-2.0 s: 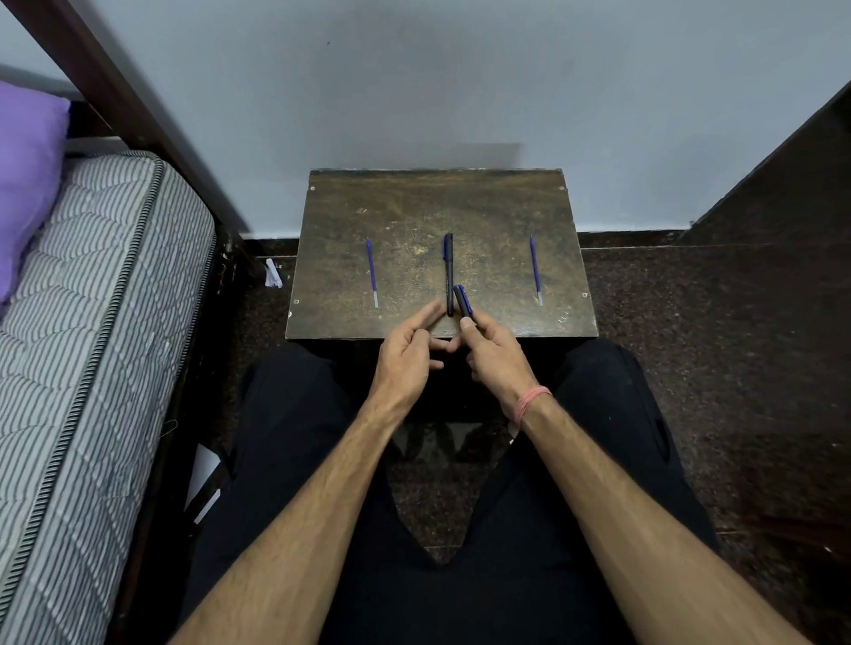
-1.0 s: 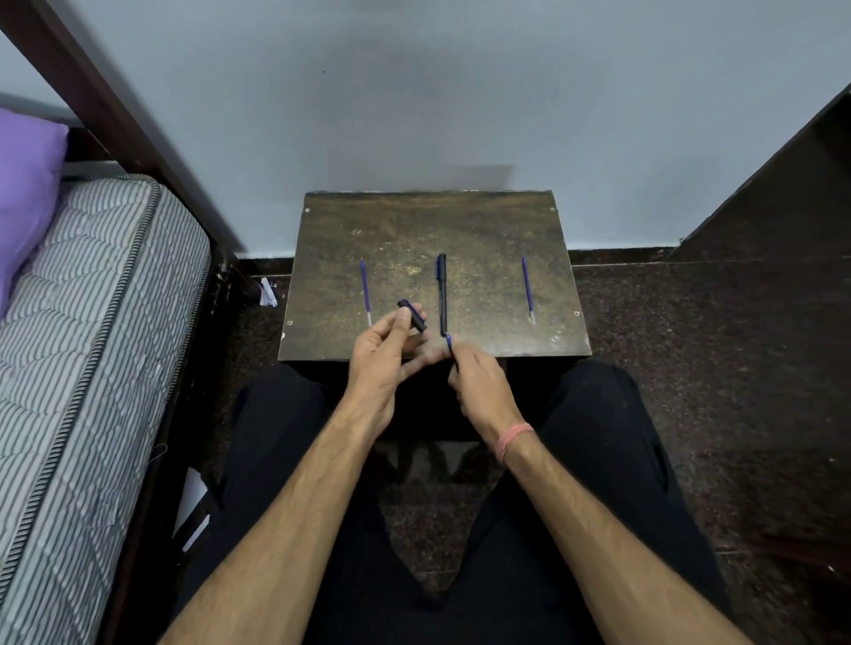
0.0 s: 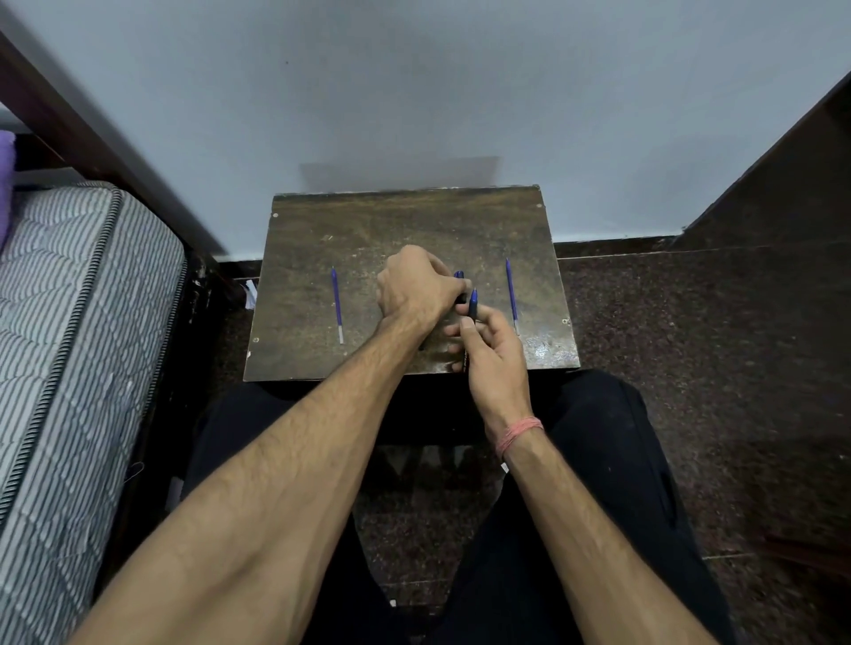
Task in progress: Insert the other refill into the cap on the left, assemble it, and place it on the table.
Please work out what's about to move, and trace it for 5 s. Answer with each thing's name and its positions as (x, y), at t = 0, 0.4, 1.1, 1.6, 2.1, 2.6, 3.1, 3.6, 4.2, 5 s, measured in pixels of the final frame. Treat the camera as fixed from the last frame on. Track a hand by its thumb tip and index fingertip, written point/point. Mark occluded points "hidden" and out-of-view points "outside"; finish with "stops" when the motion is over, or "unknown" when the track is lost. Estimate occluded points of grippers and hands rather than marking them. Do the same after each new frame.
dark pen barrel: (468, 348) (425, 364) (417, 394) (420, 387) (424, 416) (414, 404) (423, 410) (419, 409) (413, 408) hidden
blue-tipped pen grip section: (473, 305) (440, 330) (426, 364) (431, 362) (443, 349) (427, 347) (441, 350) (439, 350) (452, 332) (460, 317)
left hand: (469, 279)/(452, 280) (413, 344)/(429, 364) (410, 369)/(407, 437) (416, 392)/(426, 386) (427, 388)/(447, 396) (418, 385)/(437, 387) (425, 391)/(442, 392) (423, 385)/(442, 393) (422, 387)/(436, 399) (407, 394)/(427, 406)
right hand: (467, 321)/(458, 309) (425, 351)/(421, 336) (414, 368)/(404, 368) (432, 346)/(417, 356) (422, 347)/(416, 351) (434, 343)/(419, 338) (423, 353)/(430, 342) (434, 349)/(434, 333) (454, 334)/(451, 319) (447, 319)/(459, 317)

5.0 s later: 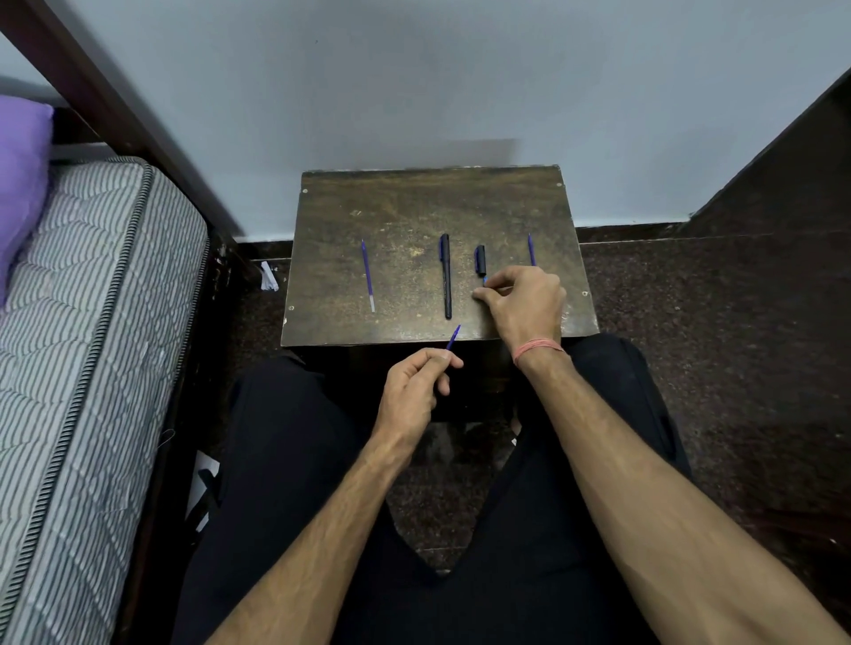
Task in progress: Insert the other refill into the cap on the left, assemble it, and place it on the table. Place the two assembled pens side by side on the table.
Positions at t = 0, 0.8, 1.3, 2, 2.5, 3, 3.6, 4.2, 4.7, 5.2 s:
dark pen barrel: hidden hidden hidden hidden (420, 350) (385, 335) (382, 332) (375, 338) (382, 339) (443, 349)
blue ink refill: (367, 275) (367, 275) (367, 275) (367, 275) (367, 275) (367, 275) (376, 282) (387, 312) (403, 329) (484, 276)
blue ink refill: (453, 338) (442, 327) (463, 305) (540, 257) (540, 264) stops
left hand: (440, 356)/(460, 367) (432, 344)/(450, 362) (439, 343)/(456, 361) (421, 363)/(457, 373) (421, 355)/(442, 344) (393, 330)/(384, 326) (388, 330)/(378, 326) (381, 335)/(370, 331) (386, 335)/(378, 332) (448, 353)/(443, 337)
right hand: (474, 289)/(485, 288) (455, 318)/(451, 323) (450, 327)/(451, 321) (534, 284)/(544, 279) (538, 280)/(547, 277) (390, 277)/(386, 269) (398, 301)/(397, 293) (406, 324)/(411, 327) (414, 354)/(422, 361) (469, 313)/(465, 301)

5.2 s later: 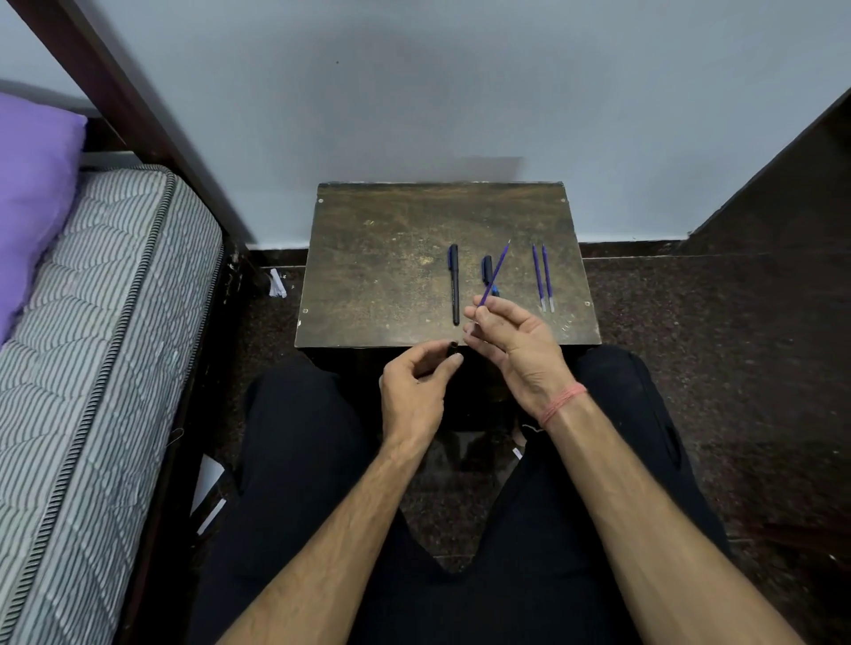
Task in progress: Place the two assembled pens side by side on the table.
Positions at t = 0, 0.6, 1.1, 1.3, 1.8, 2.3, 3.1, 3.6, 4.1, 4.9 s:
dark pen barrel: (451, 352) (454, 353) (454, 356) (455, 352) (455, 350) (454, 349) (469, 363) (467, 359) (466, 358) (457, 357)
blue-tipped pen grip section: (496, 290) (496, 290) (496, 290) (496, 290) (495, 295) (495, 318) (495, 303) (487, 306) (494, 301) (469, 328)
blue ink refill: (492, 283) (457, 309) (465, 328) (462, 338) (458, 331) (456, 330) (475, 342) (475, 339) (472, 336) hidden
left hand: (456, 356)/(451, 341) (460, 353)/(453, 341) (460, 358)/(456, 343) (461, 358)/(453, 344) (461, 356)/(453, 344) (460, 355)/(450, 344) (472, 370)/(468, 355) (470, 366)/(464, 352) (468, 363)/(465, 350) (458, 357)/(458, 346)
right hand: (478, 318)/(474, 306) (454, 332)/(459, 323) (444, 341)/(450, 324) (461, 321)/(463, 319) (502, 311)/(496, 300) (494, 325)/(505, 333) (498, 305)/(489, 302) (489, 310)/(484, 307) (498, 300)/(494, 298) (467, 330)/(469, 335)

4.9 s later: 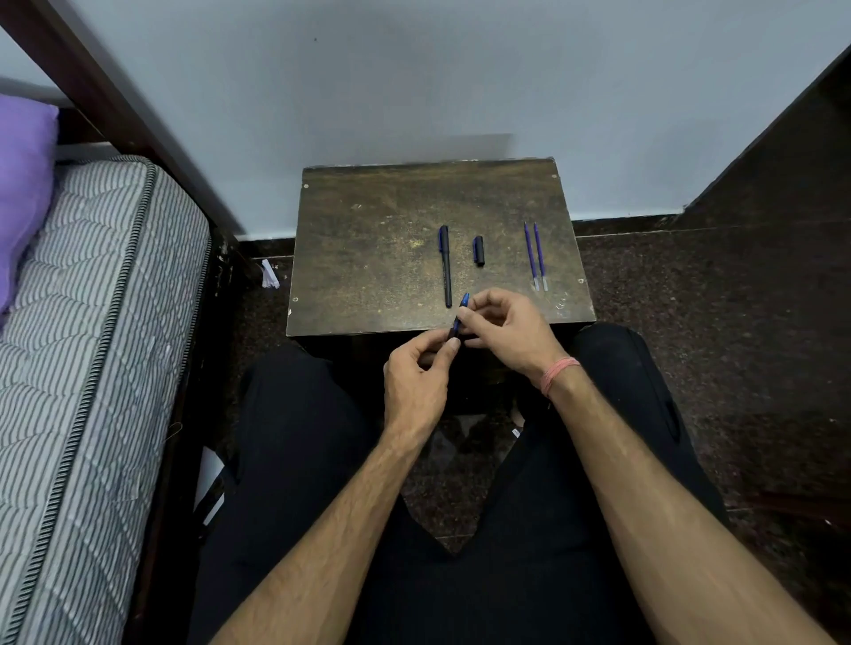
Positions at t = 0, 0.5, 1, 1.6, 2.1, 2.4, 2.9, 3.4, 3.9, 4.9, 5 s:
dark pen barrel: (451, 340) (454, 341) (452, 340) (457, 337) (454, 338) (457, 337) (446, 341) (443, 331) (451, 340) (457, 355) (458, 359)
dark blue pen cap: (479, 250) (479, 250) (479, 250) (479, 250) (479, 250) (479, 250) (479, 250) (489, 260) (501, 270) (462, 316) (460, 319)
blue-tipped pen grip section: (461, 310) (463, 313) (458, 309) (461, 309) (458, 308) (462, 308) (453, 311) (445, 304) (456, 317) hidden hidden
left hand: (451, 340)/(451, 329) (455, 341)/(450, 330) (455, 339)/(452, 328) (455, 338)/(460, 326) (453, 337)/(468, 339) (455, 338)/(469, 333) (452, 342)/(447, 326) (446, 335)/(449, 325) (450, 342)/(459, 333) (456, 345)/(470, 340) (458, 350)/(472, 349)
right hand: (459, 312)/(462, 317) (460, 313)/(460, 300) (457, 318)/(457, 306) (461, 302)/(449, 297) (461, 317)/(449, 303) (457, 307)/(443, 304) (439, 314)/(444, 311) (477, 252)/(470, 243) (495, 281)/(492, 263) (460, 325)/(454, 313) (457, 328)/(450, 316)

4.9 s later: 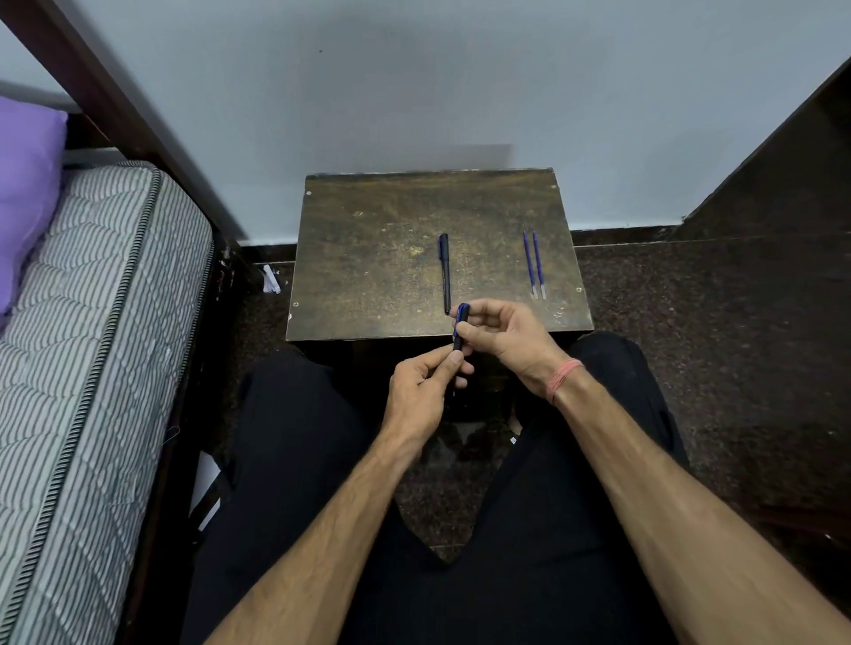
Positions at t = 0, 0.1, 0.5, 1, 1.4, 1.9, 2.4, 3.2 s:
dark pen barrel: (455, 362) (456, 365) (452, 357) (436, 303) (419, 269) (431, 270) stops
dark blue pen cap: (460, 323) (459, 325) (458, 319) (442, 265) (419, 241) (432, 242) (434, 244) (424, 243)
blue ink refill: (539, 265) (539, 265) (539, 265) (539, 265) (539, 265) (535, 215) (491, 210) (503, 207)
blue ink refill: (529, 265) (529, 265) (529, 265) (529, 265) (529, 265) (527, 238) (479, 233) (491, 231)
dark capped pen: (445, 273) (445, 273) (445, 273) (445, 273) (445, 273) (445, 273) (445, 273) (438, 257)
left hand: (454, 352)/(468, 347) (456, 356)/(470, 356) (453, 347)/(464, 342) (436, 323)/(428, 317) (428, 284)/(416, 277) (445, 277)/(424, 270) (431, 274)/(431, 268) (441, 271)/(421, 265)
right hand: (458, 332)/(453, 319) (455, 335)/(449, 323) (457, 325)/(449, 316) (447, 290)/(446, 279) (483, 254)/(486, 238) (528, 265)/(535, 257) (473, 267)/(475, 255) (490, 266)/(487, 256)

